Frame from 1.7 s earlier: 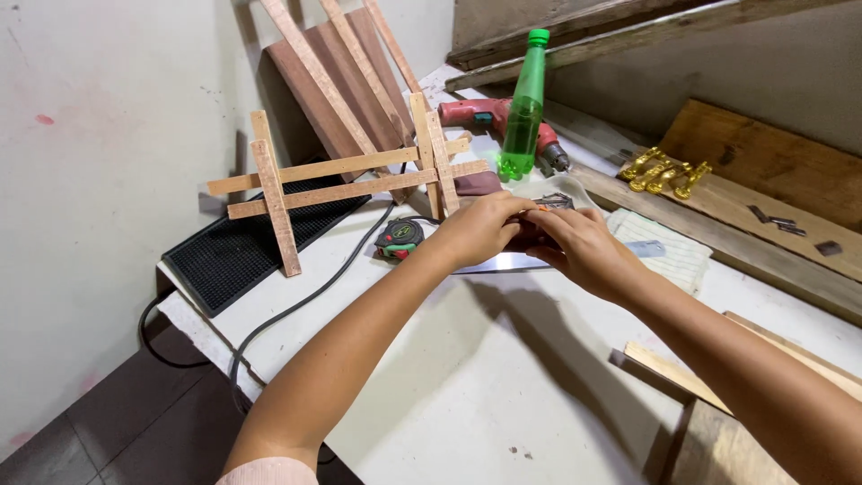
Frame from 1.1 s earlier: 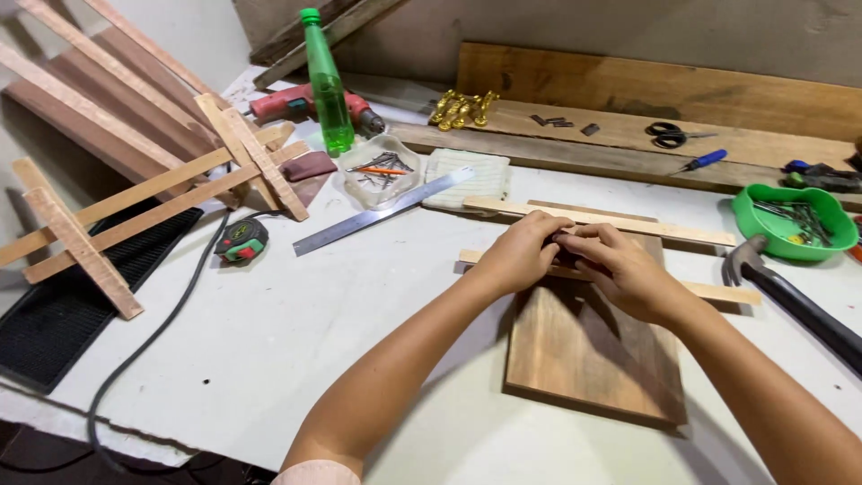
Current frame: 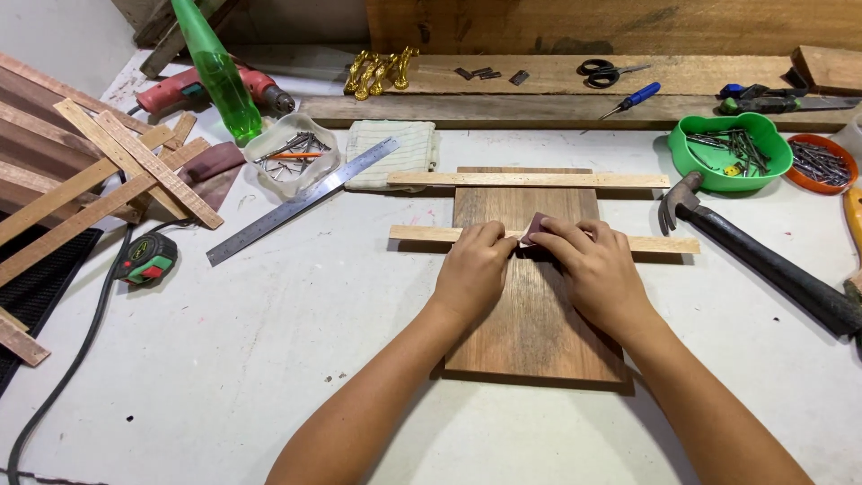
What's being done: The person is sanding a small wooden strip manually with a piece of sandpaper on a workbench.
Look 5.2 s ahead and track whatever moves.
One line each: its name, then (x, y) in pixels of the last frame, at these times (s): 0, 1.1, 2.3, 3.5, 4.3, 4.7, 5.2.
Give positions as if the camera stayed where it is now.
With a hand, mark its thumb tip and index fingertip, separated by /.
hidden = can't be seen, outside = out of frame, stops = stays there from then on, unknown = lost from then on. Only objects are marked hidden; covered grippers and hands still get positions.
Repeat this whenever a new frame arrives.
folded maroon sandpaper: (536, 230) (547, 233) (612, 220) (600, 201) (565, 215) (505, 218) (572, 185)
thin light wooden strip: (543, 240) (539, 234) (526, 226) (534, 221) (482, 220) (473, 218) (487, 215)
left hand: (505, 252)/(513, 240) (497, 264)/(515, 235) (543, 276)/(523, 233) (530, 245)/(519, 226) (466, 232)/(485, 222) (469, 234)/(483, 226) (473, 231)/(485, 223)
right hand: (558, 263)/(540, 235) (555, 262)/(536, 237) (641, 239)/(622, 223) (622, 222)/(609, 205) (584, 238)/(567, 223) (528, 233)/(514, 218) (589, 199)/(580, 193)

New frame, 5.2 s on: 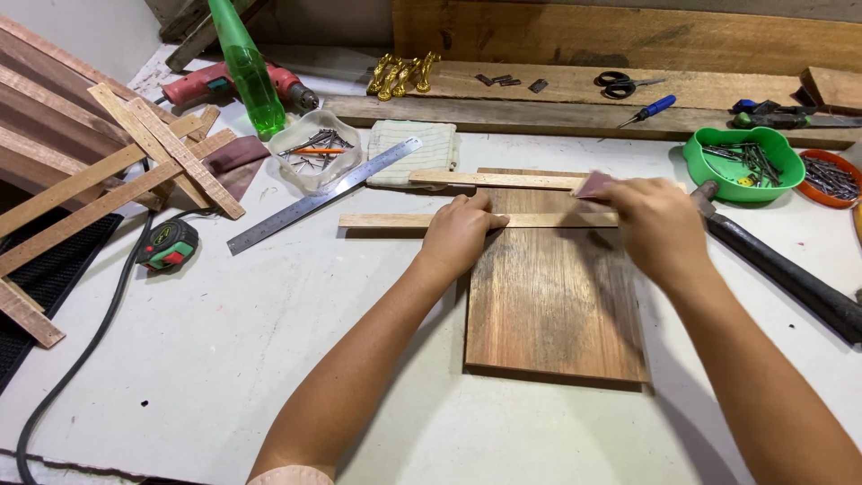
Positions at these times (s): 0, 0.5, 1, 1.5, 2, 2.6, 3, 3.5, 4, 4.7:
folded maroon sandpaper: (593, 186) (614, 208) (567, 214) (558, 191) (619, 220) (555, 219) (619, 197) (570, 207) (528, 222) (511, 220)
thin light wooden strip: (496, 221) (499, 220) (503, 223) (528, 218) (539, 224) (544, 224) (543, 208) (602, 233) (621, 230) (608, 231)
left hand: (493, 227)/(504, 220) (491, 229)/(504, 220) (489, 231)/(493, 219) (501, 225)/(509, 208) (509, 233)/(512, 216) (488, 231)/(490, 213) (486, 218)/(493, 202) (536, 248)/(534, 219) (496, 230)/(496, 218) (490, 234)/(493, 219)
right hand: (609, 200)/(600, 194) (629, 234)/(621, 219) (593, 232)/(575, 218) (567, 216)/(563, 201) (630, 246)/(621, 227) (574, 238)/(560, 222) (641, 217)/(628, 205) (595, 232)/(579, 213) (542, 241)/(525, 227) (525, 237)/(515, 220)

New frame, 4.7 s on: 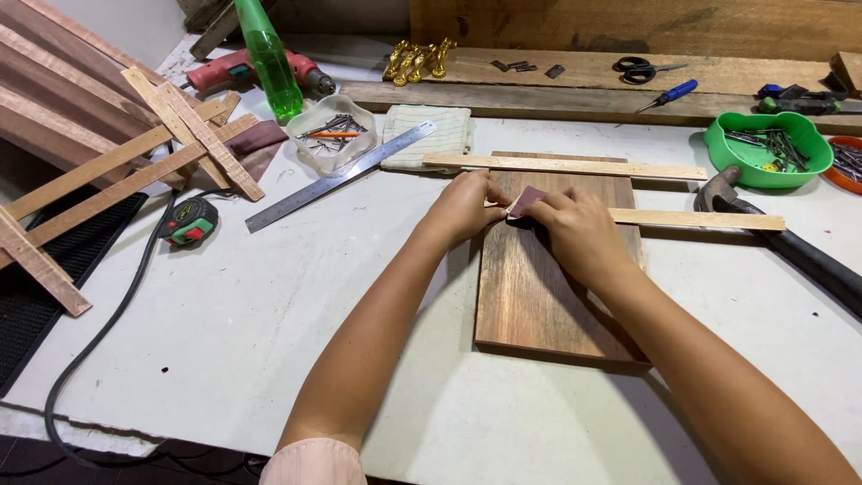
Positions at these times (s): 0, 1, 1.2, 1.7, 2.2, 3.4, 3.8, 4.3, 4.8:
folded maroon sandpaper: (527, 203) (525, 199) (525, 206) (555, 203) (607, 210) (547, 209) (587, 217) (545, 213) (604, 198)
thin light wooden strip: (625, 216) (665, 237) (658, 232) (671, 223) (666, 225) (650, 229) (649, 228) (656, 229) (647, 224)
left hand: (505, 218)/(509, 203) (506, 209)/(516, 185) (513, 213)/(517, 195) (514, 215)/(512, 203) (513, 220)/(513, 207) (512, 225)/(513, 211) (511, 227)/(512, 214) (513, 226)/(513, 212) (560, 239)/(555, 214)
right hand: (540, 221)/(531, 204) (548, 228)/(531, 208) (548, 224)/(527, 210) (571, 227)/(550, 211) (627, 229)/(604, 214) (569, 232)/(546, 218) (615, 245)/(587, 226) (568, 232)/(546, 218) (624, 225)/(610, 205)

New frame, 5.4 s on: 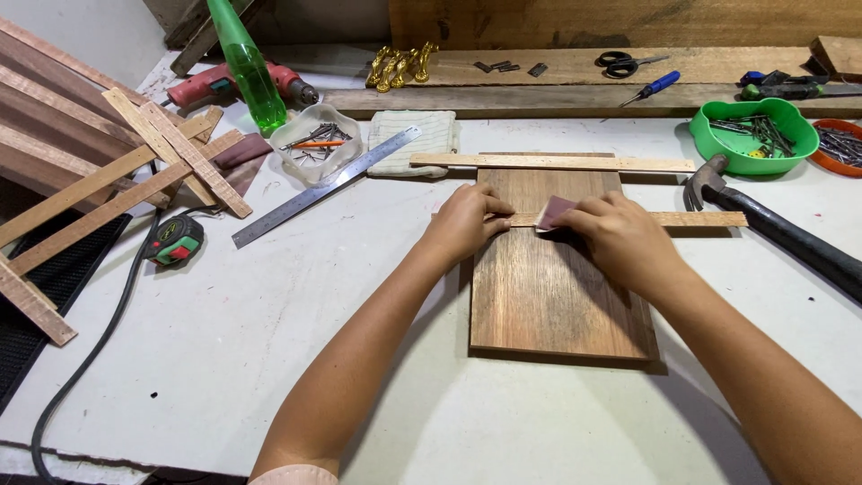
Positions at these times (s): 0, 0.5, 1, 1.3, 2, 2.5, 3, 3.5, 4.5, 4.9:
folded maroon sandpaper: (555, 214) (527, 209) (587, 209) (552, 199) (606, 220) (589, 213) (579, 198) (538, 220) (619, 219) (572, 223)
thin light wooden strip: (590, 220) (583, 219) (568, 226) (552, 226) (550, 225) (531, 223) (531, 242) (487, 223) stops
left hand: (509, 224)/(510, 211) (508, 227)/(508, 214) (491, 224)/(493, 212) (503, 235)/(501, 205) (527, 229)/(521, 220) (505, 232)/(504, 220) (527, 243)/(525, 215) (515, 223)/(509, 219) (521, 242)/(512, 226) (521, 239)/(512, 223)
right hand: (580, 231)/(559, 218) (548, 228)/(526, 215) (606, 227)/(594, 214) (565, 225)/(559, 207) (620, 249)/(605, 228) (612, 236)/(597, 220) (605, 227)/(591, 208) (559, 242)/(544, 224) (636, 247)/(626, 227) (592, 248)/(579, 230)

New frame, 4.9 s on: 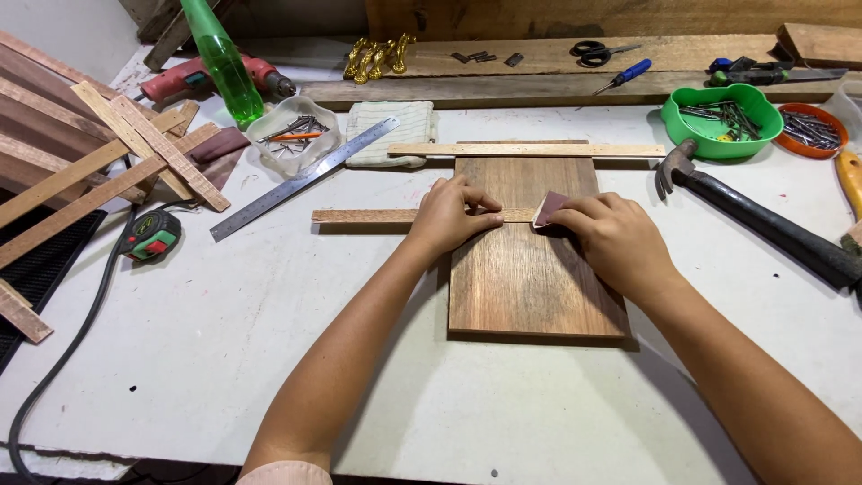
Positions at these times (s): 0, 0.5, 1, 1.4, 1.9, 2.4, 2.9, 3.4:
folded maroon sandpaper: (551, 209) (562, 192) (582, 195) (528, 195) (542, 198) (504, 203) (519, 203) (501, 209)
thin light wooden strip: (465, 216) (477, 213) (527, 205) (539, 209) (593, 206) (600, 204) (613, 212) (617, 228)
left hand: (502, 226)/(494, 211) (507, 224)/(514, 210) (468, 216)/(461, 205) (479, 222)/(479, 211) (525, 228)/(525, 191) (478, 223)/(478, 210) (458, 220)/(459, 214) (462, 225)/(459, 217)
right hand: (571, 233)/(558, 216) (583, 217)/(571, 202) (599, 218)/(588, 204) (545, 220)/(534, 202) (565, 222)/(549, 203) (521, 227)/(505, 212) (532, 228)/(517, 212) (517, 231)/(496, 215)

